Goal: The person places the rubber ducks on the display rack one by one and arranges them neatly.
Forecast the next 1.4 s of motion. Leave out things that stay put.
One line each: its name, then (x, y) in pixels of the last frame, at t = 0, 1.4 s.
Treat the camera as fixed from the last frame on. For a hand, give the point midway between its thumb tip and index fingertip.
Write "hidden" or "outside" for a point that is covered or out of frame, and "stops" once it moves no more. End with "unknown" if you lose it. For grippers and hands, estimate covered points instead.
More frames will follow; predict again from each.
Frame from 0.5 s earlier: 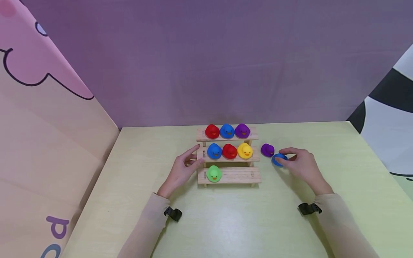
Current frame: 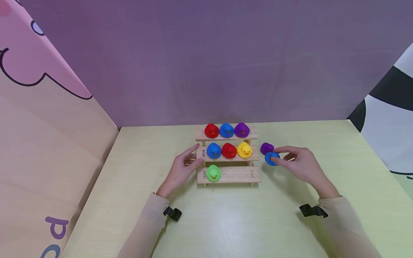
blue rubber duck: (272, 159) (244, 172)
right hand: (277, 155) (251, 172)

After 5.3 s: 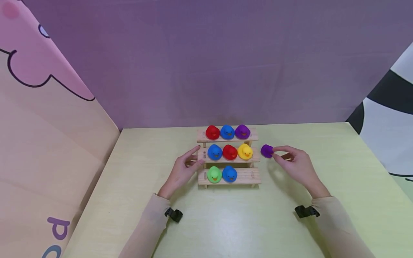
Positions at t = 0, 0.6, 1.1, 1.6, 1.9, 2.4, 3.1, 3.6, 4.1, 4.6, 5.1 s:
purple rubber duck: (267, 151) (267, 151) (266, 151) (266, 151) (266, 151) (269, 154) (269, 158) (268, 161) (264, 165) (258, 170) (249, 173)
right hand: (278, 152) (278, 150) (275, 149) (275, 150) (274, 149) (275, 152) (275, 156) (274, 160) (270, 164) (265, 169) (257, 172)

